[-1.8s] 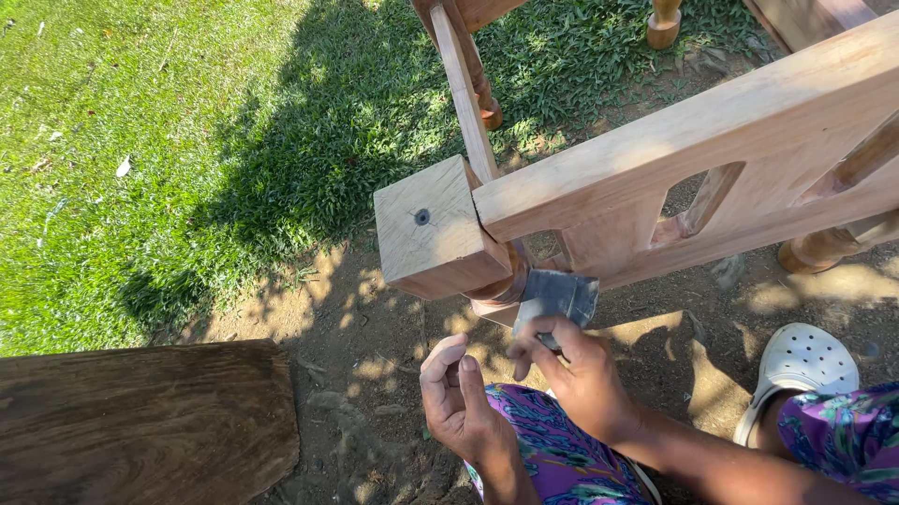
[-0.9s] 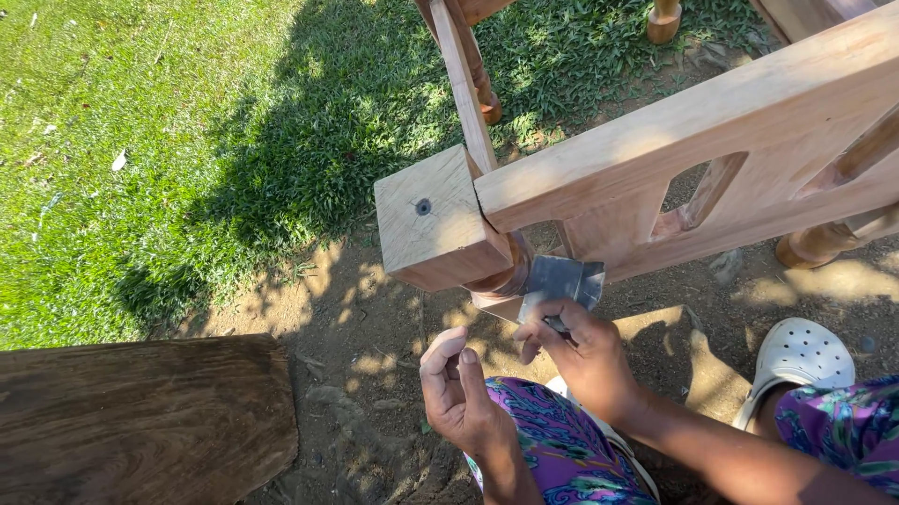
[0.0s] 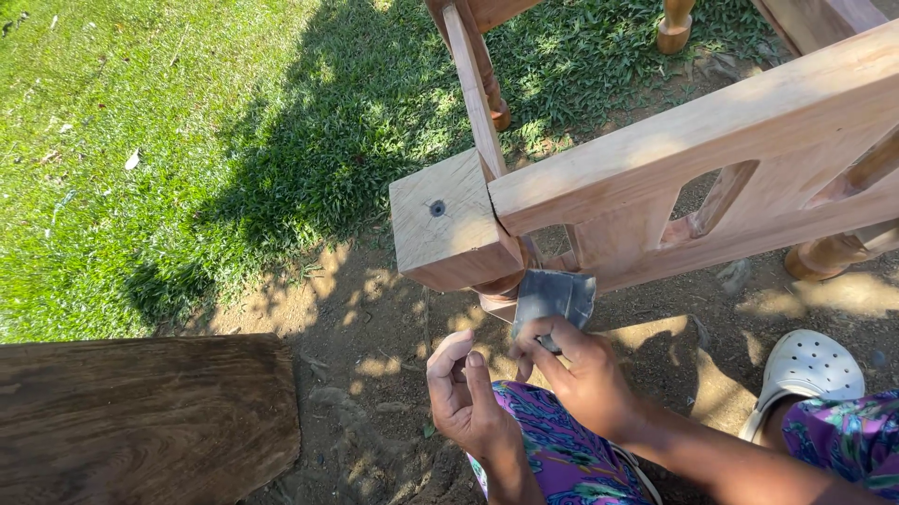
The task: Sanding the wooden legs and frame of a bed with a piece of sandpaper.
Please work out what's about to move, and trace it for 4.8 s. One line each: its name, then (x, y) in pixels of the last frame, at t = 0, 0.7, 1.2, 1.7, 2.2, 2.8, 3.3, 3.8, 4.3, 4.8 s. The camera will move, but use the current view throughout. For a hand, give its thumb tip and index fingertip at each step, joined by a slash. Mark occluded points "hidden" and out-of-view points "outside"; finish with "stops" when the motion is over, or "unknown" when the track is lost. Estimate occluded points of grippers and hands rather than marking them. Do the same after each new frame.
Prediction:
folded gray sandpaper: (555, 300) (553, 332) (513, 371) (529, 326) (544, 298) (550, 277) (549, 293) (544, 285) (563, 299) (569, 287)
left hand: (472, 356)/(463, 340) (475, 357)/(468, 342) (509, 376)/(498, 355) (519, 335)/(513, 317) (533, 305)/(531, 291) (532, 286)/(534, 267) (527, 299)/(527, 276) (520, 289)/(529, 268) (536, 298)/(543, 279) (544, 291)/(551, 271)
right hand: (528, 349)/(526, 338) (534, 380)/(530, 371) (550, 394)/(552, 384) (630, 277)/(597, 250) (614, 122)/(673, 116) (616, 118)/(673, 106) (626, 111)/(679, 118) (624, 101)/(669, 105) (624, 124)/(666, 118) (628, 118)/(671, 109)

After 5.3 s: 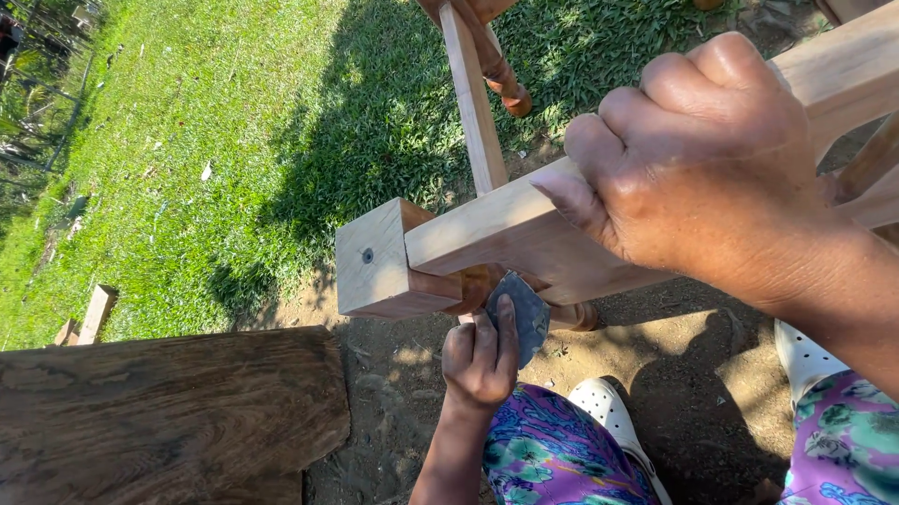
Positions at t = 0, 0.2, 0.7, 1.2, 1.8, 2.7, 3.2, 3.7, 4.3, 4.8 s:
folded gray sandpaper: (521, 316) (505, 354) (510, 345) (511, 347) (505, 338) (528, 332) (531, 332) (534, 323) (547, 320) (542, 318)
left hand: (498, 322)/(502, 298) (478, 357)/(482, 339) (484, 344)/(486, 330) (483, 346)/(488, 332) (478, 337)/(483, 323) (503, 333)/(501, 316) (503, 323)/(503, 317) (506, 319)/(507, 309) (522, 314)/(520, 303) (515, 316)/(515, 303)
right hand: (558, 160)/(617, 151) (567, 174)/(625, 153) (583, 178)/(643, 166) (562, 200)/(626, 180) (573, 181)/(631, 158) (594, 176)/(643, 159) (572, 182)/(633, 168) (564, 172)/(618, 154) (562, 151)/(623, 144) (558, 171)/(619, 146)

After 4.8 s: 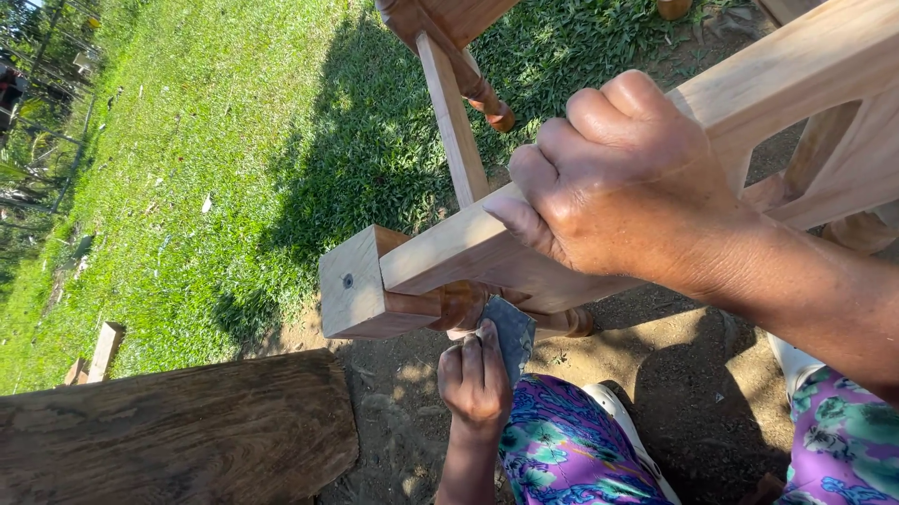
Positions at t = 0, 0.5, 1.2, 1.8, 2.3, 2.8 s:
folded gray sandpaper: (510, 335) (501, 347) (484, 331) (451, 359) (436, 462) (414, 475)
left hand: (484, 333)/(484, 321) (482, 346)/(477, 334) (472, 328)/(466, 319) (438, 361)/(437, 354) (441, 466)/(435, 470) (424, 477)/(411, 477)
right hand: (500, 206)/(557, 181) (506, 194)/(552, 172) (503, 177)/(566, 160) (541, 175)/(599, 148) (602, 136)/(660, 137) (616, 107)/(664, 122)

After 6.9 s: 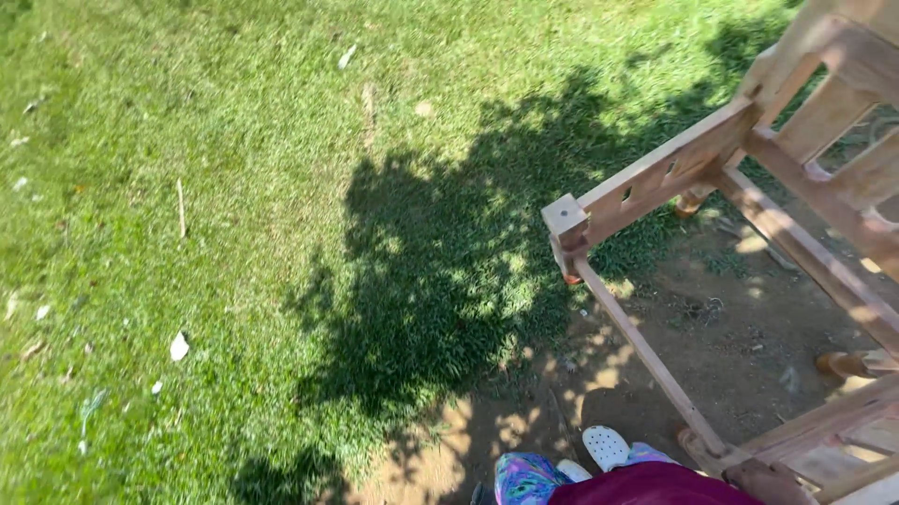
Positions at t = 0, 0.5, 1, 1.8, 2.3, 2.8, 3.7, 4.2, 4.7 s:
folded gray sandpaper: hidden hidden hidden (567, 402) (704, 445) (693, 443) (681, 432) (709, 434) (696, 430)
right hand: (741, 463)/(747, 456) (641, 489)/(647, 483) outside outside outside outside (698, 486)/(736, 492) stops

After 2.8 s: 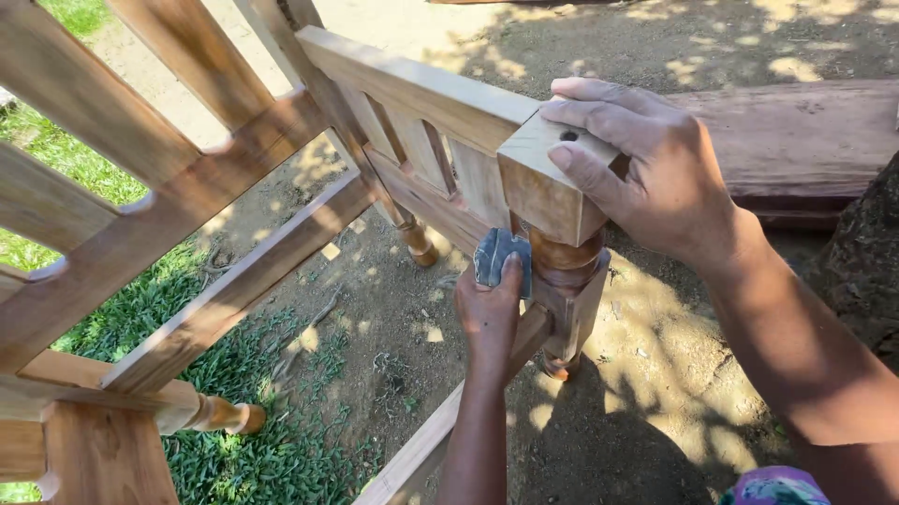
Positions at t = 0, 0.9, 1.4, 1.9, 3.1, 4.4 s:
folded gray sandpaper: (503, 260) (489, 277) (482, 241) (481, 259) (482, 251) (473, 276)
left hand: (511, 254)/(505, 248) (509, 273)/(514, 296) (502, 262)/(500, 278) (501, 269)/(508, 285) (501, 264)/(504, 280) (492, 273)/(499, 280)
right hand: (561, 147)/(558, 98) (558, 224)/(550, 184) (563, 225)/(555, 180) (562, 226)/(554, 176) (570, 229)/(559, 173) (630, 319)/(638, 318)

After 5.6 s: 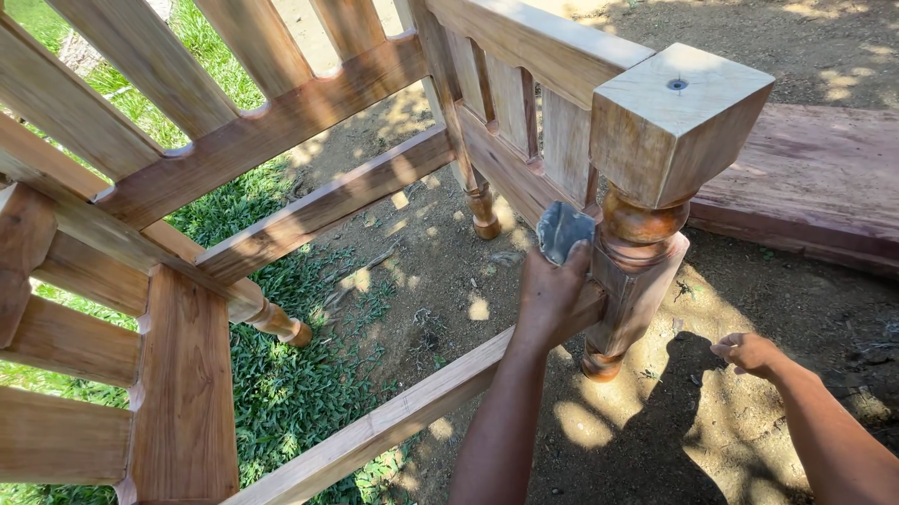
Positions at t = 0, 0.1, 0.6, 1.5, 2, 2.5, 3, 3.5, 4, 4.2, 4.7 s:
folded gray sandpaper: (565, 231) (565, 226) (561, 228) (556, 219) (563, 227) (542, 256) (618, 308) (613, 297) (608, 297) (622, 298) (628, 302)
left hand: (576, 244)/(568, 255) (579, 242)/(573, 253) (575, 240)/(575, 247) (573, 238)/(570, 260) (576, 237)/(564, 250) (551, 255)/(539, 247) (589, 287)/(603, 260) (583, 283)/(600, 258) (581, 276)/(599, 256) (589, 281)/(612, 257) (594, 280)/(608, 262)

